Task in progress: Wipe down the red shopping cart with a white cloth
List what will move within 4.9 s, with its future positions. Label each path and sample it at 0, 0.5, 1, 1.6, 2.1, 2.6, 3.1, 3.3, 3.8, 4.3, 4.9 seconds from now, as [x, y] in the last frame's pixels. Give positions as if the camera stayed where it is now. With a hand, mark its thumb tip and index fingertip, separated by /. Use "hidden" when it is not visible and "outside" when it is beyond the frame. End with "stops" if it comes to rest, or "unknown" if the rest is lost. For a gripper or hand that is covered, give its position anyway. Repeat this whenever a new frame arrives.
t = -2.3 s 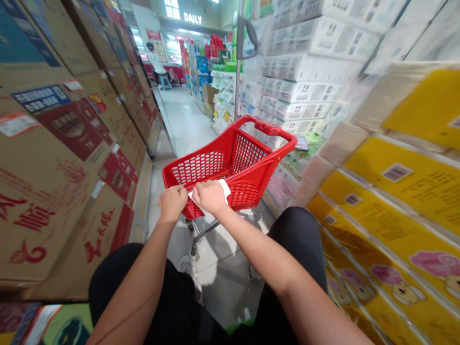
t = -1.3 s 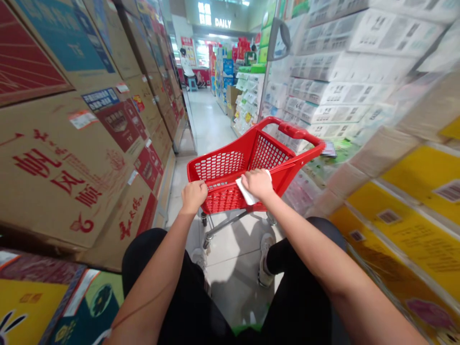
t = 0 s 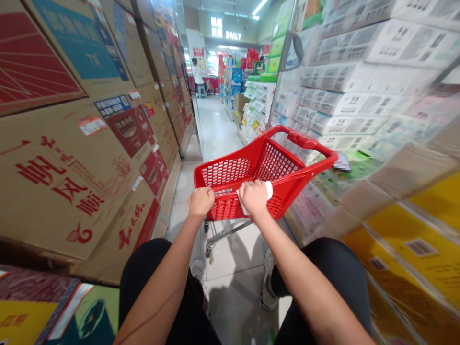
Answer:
red shopping cart: [257, 177] [255, 179] [258, 177] [255, 179] [253, 179] [256, 178] [254, 178] [253, 177] [248, 175] [243, 177] [229, 180]
white cloth: [255, 196] [277, 189] [236, 197] [283, 186] [242, 200] [237, 201] [273, 190] [274, 190] [238, 196] [273, 188] [263, 187]
left hand: [209, 191]/[212, 196] [204, 189]/[207, 195] [208, 189]/[214, 192] [207, 189]/[211, 193] [203, 189]/[206, 195] [209, 190]/[211, 195] [205, 190]/[208, 194] [223, 192]/[223, 192] [228, 187]/[223, 190] [217, 185]/[215, 190] [211, 182]/[211, 183]
right hand: [242, 184]/[244, 190] [268, 176]/[272, 180] [215, 192]/[219, 196] [275, 174]/[279, 180] [239, 193]/[245, 191] [233, 196]/[238, 194] [267, 186]/[272, 184] [270, 183]/[274, 183] [232, 189]/[237, 188] [267, 180]/[275, 178] [259, 179]/[257, 173]

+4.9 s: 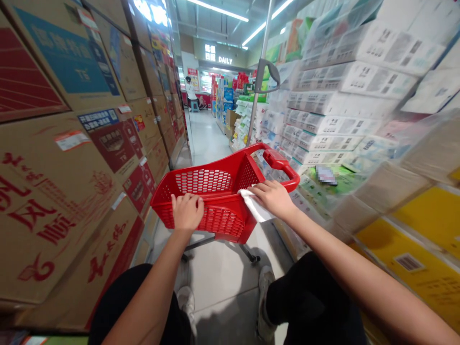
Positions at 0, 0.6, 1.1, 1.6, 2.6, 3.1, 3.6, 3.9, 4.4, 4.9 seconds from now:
red shopping cart: [221, 196] [217, 194] [212, 198] [207, 192] [224, 187] [220, 188] [222, 186] [218, 188] [215, 189] [213, 189]
white cloth: [257, 204] [290, 163] [286, 177] [236, 194] [211, 204] [257, 191] [210, 206] [240, 193] [245, 193] [248, 191]
left hand: [202, 200]/[202, 200] [206, 200]/[209, 198] [204, 196]/[205, 192] [207, 208]/[206, 215] [191, 187]/[195, 184] [195, 186]/[199, 193] [187, 184]/[192, 180] [192, 183]/[195, 191] [193, 184]/[194, 193] [206, 186]/[209, 192]
right hand: [252, 197]/[250, 190] [303, 155]/[294, 155] [296, 165]/[290, 165] [241, 205]/[233, 198] [198, 200]/[209, 192] [251, 176]/[246, 173] [198, 198]/[207, 192] [237, 175]/[233, 175] [237, 177]/[230, 171] [241, 175]/[236, 172]

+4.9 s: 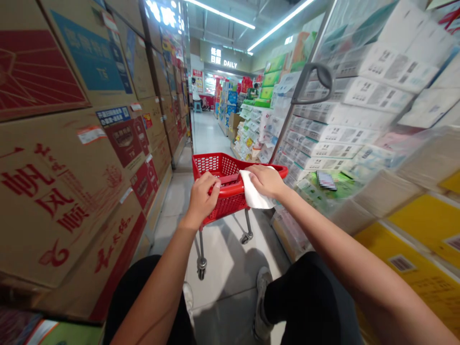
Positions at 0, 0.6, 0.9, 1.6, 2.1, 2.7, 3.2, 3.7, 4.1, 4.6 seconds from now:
red shopping cart: [225, 187] [221, 185] [222, 182] [229, 185] [230, 188] [235, 187] [236, 188] [235, 188] stops
white cloth: [255, 191] [258, 182] [244, 192] [235, 198] [257, 196] [257, 195] [244, 202] [258, 192] [246, 198] [245, 189]
left hand: [219, 183]/[221, 189] [217, 182]/[216, 192] [228, 185]/[221, 190] [218, 183]/[214, 189] stops
right hand: [250, 175]/[245, 172] [251, 168]/[252, 176] [239, 180]/[236, 176] [226, 185]/[221, 179] [257, 179]/[251, 169] [256, 179]/[249, 171] [231, 188]/[228, 178] [254, 187]/[249, 173] [232, 178]/[232, 181] [240, 192]/[235, 176]

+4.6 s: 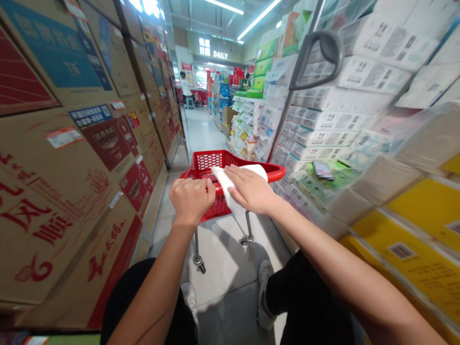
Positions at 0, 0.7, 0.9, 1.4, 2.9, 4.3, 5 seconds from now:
white cloth: [236, 186] [246, 187] [231, 185] [234, 184] [237, 181] [271, 191] [235, 192]
left hand: [208, 182]/[206, 189] [207, 184]/[205, 193] [208, 184]/[207, 192] [208, 183]/[206, 191] [207, 183]/[206, 191] [197, 183]/[194, 192] [204, 185]/[201, 194]
right hand: [230, 189]/[224, 172] [246, 173]/[244, 167] [226, 190]/[220, 174] [228, 184]/[223, 171] [217, 189]/[214, 177] [279, 177]/[269, 175] [215, 191]/[214, 175]

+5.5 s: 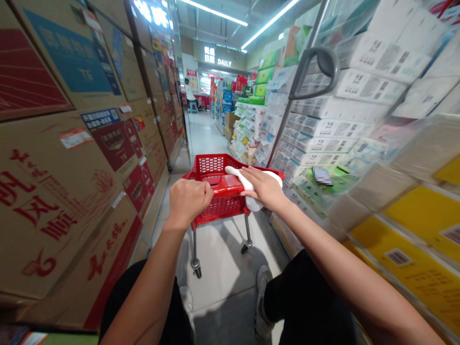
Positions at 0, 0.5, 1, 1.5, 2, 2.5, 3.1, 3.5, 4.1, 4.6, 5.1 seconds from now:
white cloth: [252, 186] [239, 193] [241, 192] [261, 195] [238, 196] [236, 191] [252, 196] [230, 198] [237, 196] [247, 193] [281, 176]
right hand: [239, 197]/[239, 172] [229, 186]/[226, 177] [217, 188]/[216, 184] [261, 180]/[252, 173] [227, 185]/[221, 178] [234, 186]/[227, 177] [257, 179]/[249, 172] [222, 185]/[218, 180] [236, 185]/[231, 175] [257, 177]/[251, 179] [295, 158]/[285, 166]

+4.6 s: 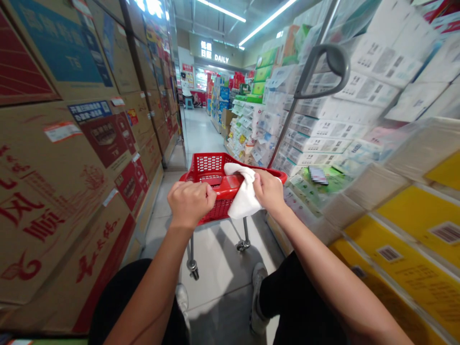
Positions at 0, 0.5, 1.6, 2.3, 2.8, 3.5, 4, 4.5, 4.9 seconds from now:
white cloth: [246, 192] [280, 174] [241, 184] [253, 183] [238, 185] [251, 193] [247, 186] [235, 185] [248, 197]
right hand: [256, 175]/[250, 177] [296, 157]/[285, 164] [228, 195]/[224, 176] [254, 194]/[243, 176] [236, 196]/[225, 179] [245, 176]/[237, 179] [245, 192]/[231, 179] [230, 196]/[216, 186] [231, 183]/[218, 180]

